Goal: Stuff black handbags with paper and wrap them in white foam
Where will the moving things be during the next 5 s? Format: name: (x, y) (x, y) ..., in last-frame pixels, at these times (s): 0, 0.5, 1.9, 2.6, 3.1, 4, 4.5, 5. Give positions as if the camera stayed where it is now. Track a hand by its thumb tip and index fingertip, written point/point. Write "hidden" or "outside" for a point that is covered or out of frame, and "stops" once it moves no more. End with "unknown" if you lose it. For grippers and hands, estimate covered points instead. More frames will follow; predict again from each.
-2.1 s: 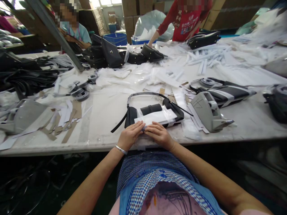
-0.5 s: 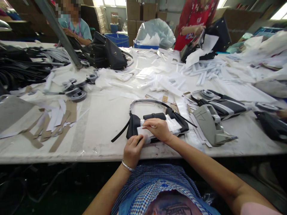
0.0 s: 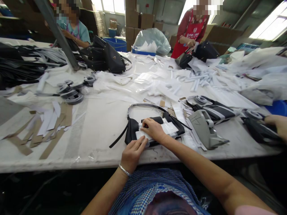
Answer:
right hand: (142, 129)/(144, 127) (207, 123)/(205, 121) (233, 150)/(229, 150) (168, 139)/(166, 135) (145, 134)/(145, 133) (144, 136)/(144, 132) (142, 131)/(141, 126) (140, 128)/(139, 123)

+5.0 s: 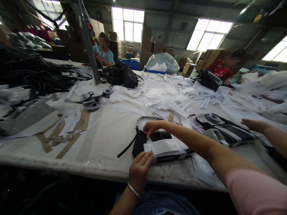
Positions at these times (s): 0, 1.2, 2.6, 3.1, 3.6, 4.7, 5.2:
black handbag with white foam wrap: (161, 145) (161, 145) (160, 135) (160, 133) (161, 131) (176, 142) (181, 154)
coiled strap in plastic: (90, 103) (90, 103) (90, 103) (90, 103) (93, 105) (148, 126) (151, 123)
left hand: (149, 160)/(154, 153) (149, 160)/(155, 153) (116, 126)/(123, 118) (123, 118)/(128, 118) (103, 103)/(101, 105) (162, 117)/(159, 118) (164, 122)/(160, 124)
right hand: (147, 140)/(147, 135) (143, 134)/(148, 138) (181, 132)/(190, 120) unknown

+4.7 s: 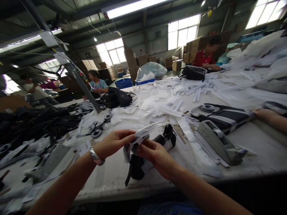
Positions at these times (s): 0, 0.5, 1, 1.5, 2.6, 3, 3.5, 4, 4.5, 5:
black handbag with white foam wrap: (150, 150) (153, 159) (149, 153) (149, 151) (147, 156) (148, 154) (149, 158) (148, 160) (144, 160) (147, 159)
coiled strap in plastic: (138, 141) (141, 138) (137, 125) (139, 131) (137, 131) (139, 131) (140, 130) (143, 129) (143, 128) (145, 128)
brown and white paper strip: hidden hidden hidden hidden (175, 131) (175, 144) (149, 139) (150, 144) (142, 135) (136, 132)
left hand: (135, 136)/(139, 135) (138, 139)/(141, 138) (134, 121)/(133, 120) (137, 132)/(133, 126) (136, 132)/(134, 127) (137, 132)/(135, 126) (140, 132)/(138, 127) (142, 134)/(140, 130) (141, 132)/(122, 120) (144, 133)/(140, 129)
right hand: (141, 145)/(136, 141) (138, 147)/(133, 143) (179, 140)/(180, 138) (177, 140)/(178, 138) (178, 135)/(179, 136) (179, 145)/(178, 146) (148, 139)/(147, 141) (146, 134)/(142, 137) (143, 132)/(141, 136) (149, 140)/(146, 128)

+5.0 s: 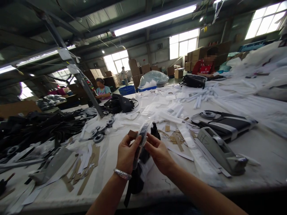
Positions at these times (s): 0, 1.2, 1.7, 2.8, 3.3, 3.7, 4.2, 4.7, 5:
black handbag with white foam wrap: (143, 161) (144, 164) (149, 161) hidden hidden hidden (144, 158) stops
coiled strap in plastic: (143, 133) (141, 134) (142, 132) hidden hidden hidden (146, 136) stops
brown and white paper strip: (134, 135) (138, 140) (139, 138) hidden hidden hidden (139, 141) stops
left hand: (141, 137)/(138, 133) (137, 143)/(138, 136) (139, 149)/(139, 134) unknown
right hand: (145, 143)/(144, 132) (141, 139)/(139, 140) (142, 140)/(140, 137) (229, 148)/(230, 151) (249, 160)/(247, 164) (237, 168)/(236, 169) (148, 146)/(147, 148) (140, 142)/(141, 148) (142, 144)/(140, 147)

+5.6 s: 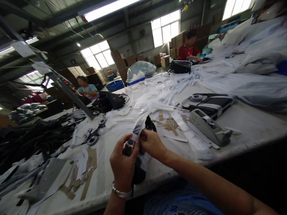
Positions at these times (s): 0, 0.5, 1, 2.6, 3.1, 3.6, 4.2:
black handbag with white foam wrap: (143, 156) (144, 155) (139, 150) (202, 98) stops
coiled strap in plastic: (139, 128) (139, 129) (137, 129) (185, 96) stops
black handbag with gold clasp: (116, 101) (116, 101) (116, 101) (116, 101) (116, 99) (115, 104) (151, 148)
left hand: (137, 142)/(130, 135) (138, 144)/(132, 136) (140, 162)/(128, 153) (119, 108)/(118, 109) (116, 103)/(115, 105) (117, 111)/(118, 112) (146, 156)/(144, 147)

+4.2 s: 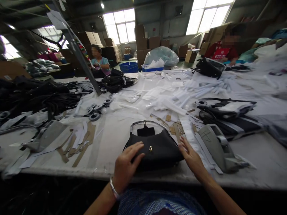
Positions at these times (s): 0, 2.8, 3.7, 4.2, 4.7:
white foam sheet: hidden (162, 101) (148, 150) stops
left hand: (145, 156)/(145, 146) (149, 166)/(153, 157) (148, 170)/(152, 162) (148, 160)/(149, 148) (148, 160)/(149, 149)
right hand: (178, 143)/(177, 136) (162, 102)/(162, 102) (149, 163)/(144, 151) (147, 164)/(144, 150) (157, 155)/(148, 151)

